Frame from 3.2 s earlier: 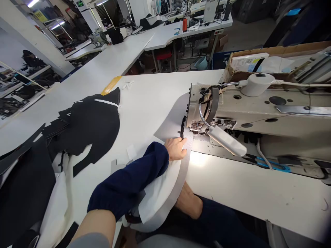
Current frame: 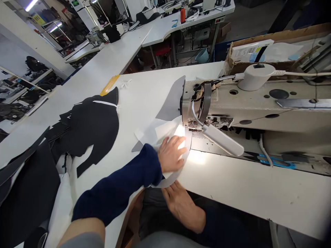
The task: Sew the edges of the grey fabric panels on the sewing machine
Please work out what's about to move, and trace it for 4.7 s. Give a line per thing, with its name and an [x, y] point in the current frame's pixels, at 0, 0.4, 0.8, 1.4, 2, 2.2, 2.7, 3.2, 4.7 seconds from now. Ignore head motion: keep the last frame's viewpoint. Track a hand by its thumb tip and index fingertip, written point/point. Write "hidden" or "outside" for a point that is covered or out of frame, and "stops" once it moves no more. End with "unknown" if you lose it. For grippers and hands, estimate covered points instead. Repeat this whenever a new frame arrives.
grey fabric panel with white lining and black backing: [165, 136] [166, 135] [167, 130] [166, 125] [167, 120] [165, 120] [164, 117] [164, 116] [160, 120]
left hand: [182, 158]/[185, 150] [178, 166]/[185, 156] [182, 156]/[186, 147] [186, 144]/[186, 138] [188, 137]/[186, 133] [182, 148]/[186, 146] [184, 142]/[189, 138] [188, 140]/[190, 139] [178, 140]/[186, 140]
right hand: [167, 192]/[161, 183] [161, 194]/[159, 184] [159, 192]/[164, 176] [159, 182]/[164, 168] [163, 176]/[168, 161] [166, 172]/[168, 157] [169, 168]/[173, 154] [170, 167]/[175, 153] [180, 162]/[181, 152]

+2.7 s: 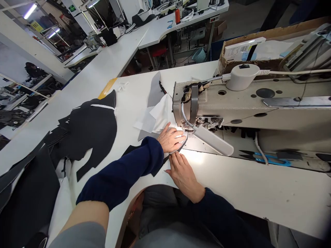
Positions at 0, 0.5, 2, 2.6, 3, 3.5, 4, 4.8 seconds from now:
left hand: [180, 143]/[185, 139] [184, 140]/[186, 139] [175, 140]/[182, 141] [177, 139]/[183, 140] [180, 138]/[184, 138] [180, 136]/[184, 135] [184, 141]/[185, 133] [177, 133]/[182, 128]
right hand: [165, 169]/[170, 155] [167, 168]/[171, 154] [176, 163]/[177, 152] [177, 159]/[178, 149] [177, 156]/[178, 147] [174, 157]/[175, 148] [172, 156]/[174, 149] [175, 152]/[175, 143]

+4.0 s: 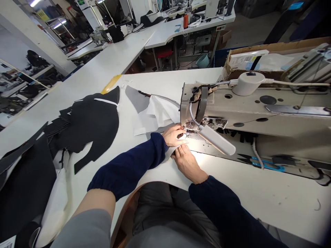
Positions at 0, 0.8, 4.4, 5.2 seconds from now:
grey fabric panel with white lining and orange piping: hidden hidden outside [4, 190]
left hand: [185, 141]/[186, 133] [178, 133]/[183, 129] [12, 180]/[1, 174] [8, 189]/[23, 179]

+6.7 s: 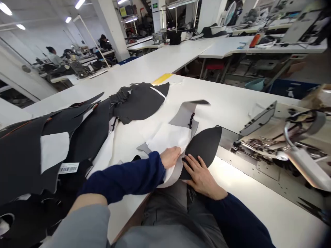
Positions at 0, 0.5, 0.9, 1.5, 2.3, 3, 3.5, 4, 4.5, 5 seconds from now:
grey fabric panel with white lining and orange piping: [172, 141] [181, 146] [181, 144] [194, 144] [190, 158] [201, 166] [201, 158] [202, 154] [205, 144] [208, 145]
curved black fabric panel: [202, 148] [208, 147] [209, 149] [202, 169] hidden hidden hidden [220, 185] hidden hidden
left hand: [178, 151]/[177, 153] [185, 148]/[185, 144] [196, 142]/[193, 133] [213, 141]/[213, 135] [213, 159]/[214, 150] [228, 165]/[229, 156] [220, 179]/[227, 172] [222, 175]/[228, 166] [228, 162]/[232, 156] [217, 175]/[225, 172]
right hand: [185, 178]/[183, 162] [190, 160]/[186, 162] [189, 172]/[187, 165] [189, 175]/[189, 179] [191, 186]/[186, 185] [204, 191]/[196, 184] [189, 199]/[187, 187] [194, 198]/[195, 193] [207, 186]/[204, 174] [190, 193]/[187, 182]

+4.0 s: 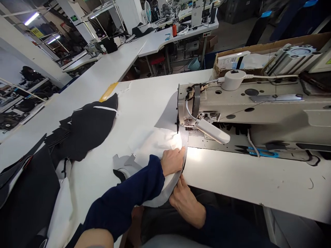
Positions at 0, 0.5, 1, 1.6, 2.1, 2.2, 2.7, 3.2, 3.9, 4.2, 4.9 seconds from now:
grey fabric panel with white lining and orange piping: [161, 148] [161, 138] [163, 138] [163, 131] [164, 126] [163, 126] [163, 124] [163, 121] [161, 118] [160, 119] [160, 121]
curved black fabric panel: [183, 167] hidden hidden hidden hidden hidden hidden hidden hidden [169, 160] [174, 161]
left hand: [181, 158]/[184, 147] [183, 144]/[185, 136] [177, 161]/[183, 153] [181, 148]/[185, 146] [182, 142]/[185, 138] [181, 147]/[184, 143] [184, 143]/[184, 140] [184, 141]/[184, 139] [187, 135]/[188, 136] [181, 139]/[185, 135] [176, 140]/[183, 140]
right hand: [169, 193]/[169, 188] [174, 175]/[169, 166] [163, 191]/[159, 182] [161, 181]/[162, 171] [166, 175]/[168, 163] [165, 176]/[167, 163] [165, 173]/[168, 160] [167, 167]/[170, 154] [169, 162]/[174, 150] [172, 162]/[177, 148] [178, 158]/[180, 148]

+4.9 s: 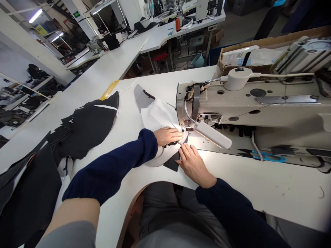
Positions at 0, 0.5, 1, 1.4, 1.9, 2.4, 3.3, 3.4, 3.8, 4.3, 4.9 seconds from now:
curved black fabric panel: [173, 162] [175, 165] [174, 162] [173, 163] [172, 161] hidden hidden hidden [183, 142] stops
left hand: [176, 141]/[183, 141] [180, 142]/[181, 145] [183, 144]/[185, 142] [181, 144]/[182, 144] [178, 144]/[183, 139] [180, 144]/[184, 145] [186, 140]/[186, 140] [185, 138]/[186, 139] [181, 136]/[184, 133] [180, 134]/[183, 136] [179, 132]/[183, 133]
right hand: [177, 160]/[180, 149] [173, 167]/[176, 156] [173, 165]/[176, 154] [171, 166]/[174, 155] [171, 165]/[175, 154] [175, 165]/[175, 156] [175, 154]/[169, 146] unknown

